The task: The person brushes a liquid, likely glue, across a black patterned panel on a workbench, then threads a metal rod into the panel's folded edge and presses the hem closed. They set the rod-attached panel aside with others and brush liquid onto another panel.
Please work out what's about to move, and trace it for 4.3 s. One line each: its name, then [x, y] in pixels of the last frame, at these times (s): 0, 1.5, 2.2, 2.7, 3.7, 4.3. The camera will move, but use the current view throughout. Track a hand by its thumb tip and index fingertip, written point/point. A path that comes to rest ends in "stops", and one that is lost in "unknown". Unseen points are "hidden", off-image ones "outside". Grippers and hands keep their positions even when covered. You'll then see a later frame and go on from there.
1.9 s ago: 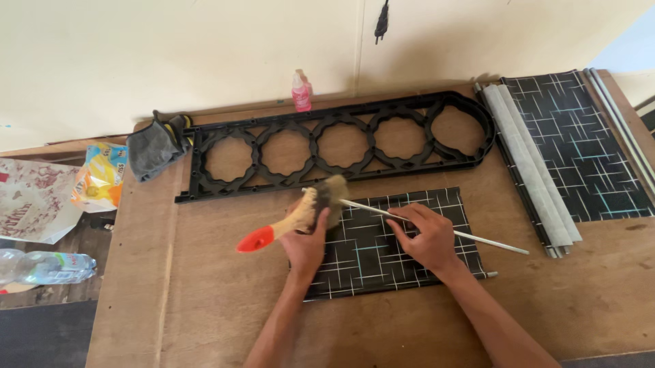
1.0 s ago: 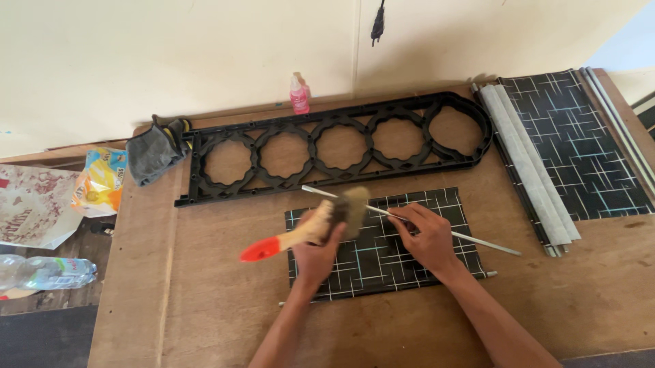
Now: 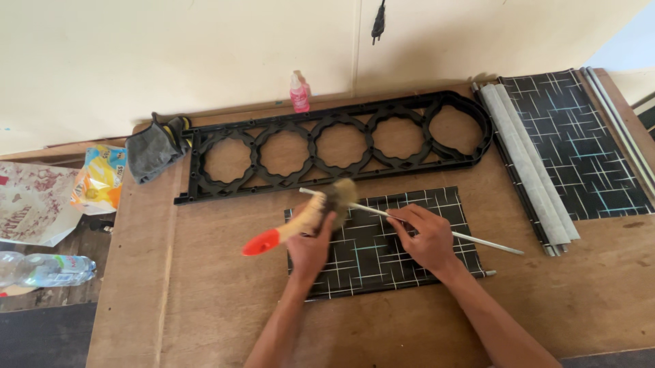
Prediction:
wooden paintbrush with red handle tip: [306, 220] [291, 217] [285, 216] [322, 226] [289, 221] [282, 217]
left hand: [333, 214]/[319, 201] [318, 209]/[301, 199] [311, 207]/[296, 198] [349, 225]/[335, 209] [317, 212]/[302, 203] [308, 208]/[290, 197]

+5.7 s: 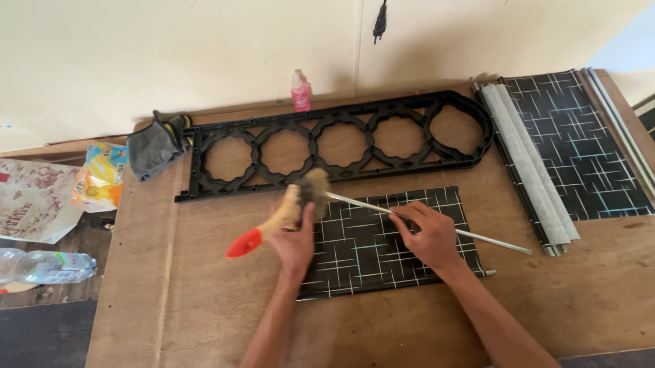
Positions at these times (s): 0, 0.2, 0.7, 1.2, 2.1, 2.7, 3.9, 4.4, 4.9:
wooden paintbrush with red handle tip: [287, 213] [294, 221] [284, 209] [321, 219] [298, 214] [332, 226] [322, 224] [308, 222] [304, 221]
left hand: [312, 206]/[295, 197] [324, 212]/[308, 200] [311, 203]/[297, 198] [347, 219]/[333, 206] [323, 208]/[307, 196] [356, 227]/[344, 211] [351, 227]/[339, 211] [340, 220]/[325, 207] [336, 217]/[322, 206]

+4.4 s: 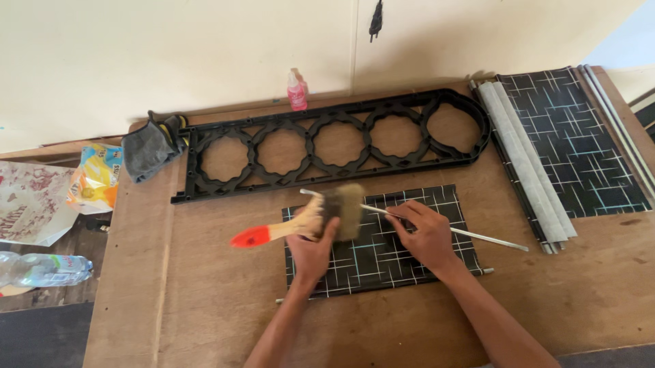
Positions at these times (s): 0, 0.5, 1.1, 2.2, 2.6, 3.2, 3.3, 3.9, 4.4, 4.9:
wooden paintbrush with red handle tip: [305, 222] [302, 221] [308, 222] [296, 220] [301, 218] [291, 215] [288, 218] [282, 216] [297, 216] [315, 220]
left hand: [338, 220]/[322, 206] [333, 217]/[319, 206] [339, 222]/[324, 208] [327, 215]/[311, 204] [329, 214]/[313, 203] [321, 210]/[305, 202] [319, 211]/[305, 202] [313, 207]/[298, 201] [325, 211]/[309, 202] [344, 219]/[328, 207]

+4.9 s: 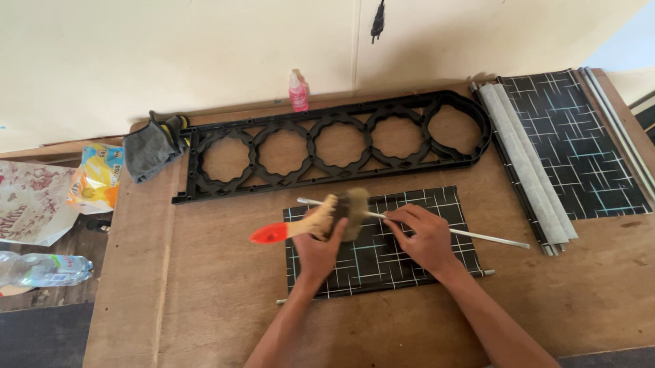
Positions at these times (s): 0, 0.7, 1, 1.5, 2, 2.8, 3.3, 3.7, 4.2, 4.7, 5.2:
wooden paintbrush with red handle tip: [316, 221] [304, 218] [329, 228] [307, 223] [293, 221] [332, 230] [327, 226] [316, 228] [273, 213] [316, 221] [327, 230]
left hand: [345, 220]/[329, 208] [332, 213]/[316, 203] [354, 230]/[341, 215] [338, 222]/[324, 209] [326, 215]/[311, 203] [358, 233]/[347, 217] [354, 228]/[344, 212] [348, 227]/[336, 211] [300, 205]/[286, 202] [343, 222]/[328, 207] [353, 233]/[344, 216]

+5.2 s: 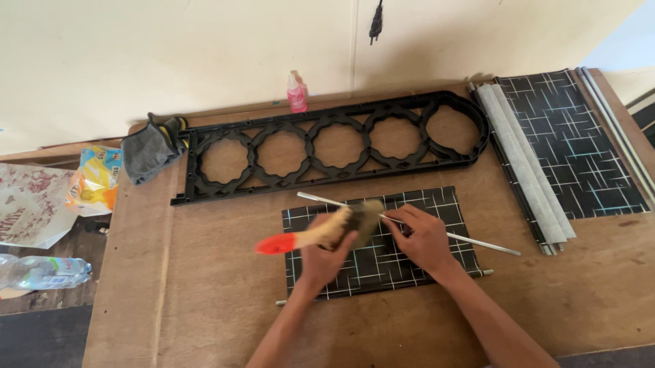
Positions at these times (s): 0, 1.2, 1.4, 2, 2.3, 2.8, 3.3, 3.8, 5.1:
wooden paintbrush with red handle tip: [327, 231] [266, 219] [304, 226] [282, 220] [333, 229] [275, 219] [313, 219] [327, 229] [306, 225]
left hand: [353, 234]/[344, 217] [294, 206]/[276, 199] [331, 223]/[317, 208] [311, 209]/[294, 201] [355, 231]/[345, 215] [303, 208]/[285, 199] [336, 217]/[324, 204] [349, 229]/[340, 214] [335, 221]/[322, 209]

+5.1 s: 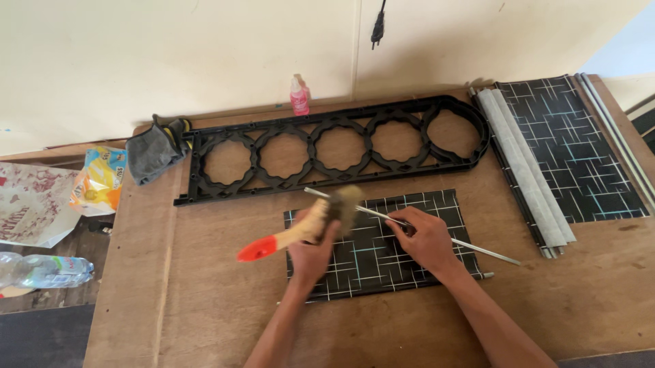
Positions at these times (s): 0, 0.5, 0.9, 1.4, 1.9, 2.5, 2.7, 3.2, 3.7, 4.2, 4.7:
wooden paintbrush with red handle tip: [308, 226] [294, 218] [331, 227] [291, 225] [285, 215] [299, 217] [298, 223] [296, 218] [325, 223] [329, 230] [278, 218]
left hand: [337, 222]/[324, 210] [319, 211]/[303, 201] [354, 231]/[344, 215] [321, 216]/[303, 205] [310, 209]/[294, 200] [323, 212]/[309, 201] [326, 216]/[314, 206] [319, 211]/[305, 200] [347, 226]/[337, 210] [352, 233]/[344, 217] [304, 208]/[288, 199]

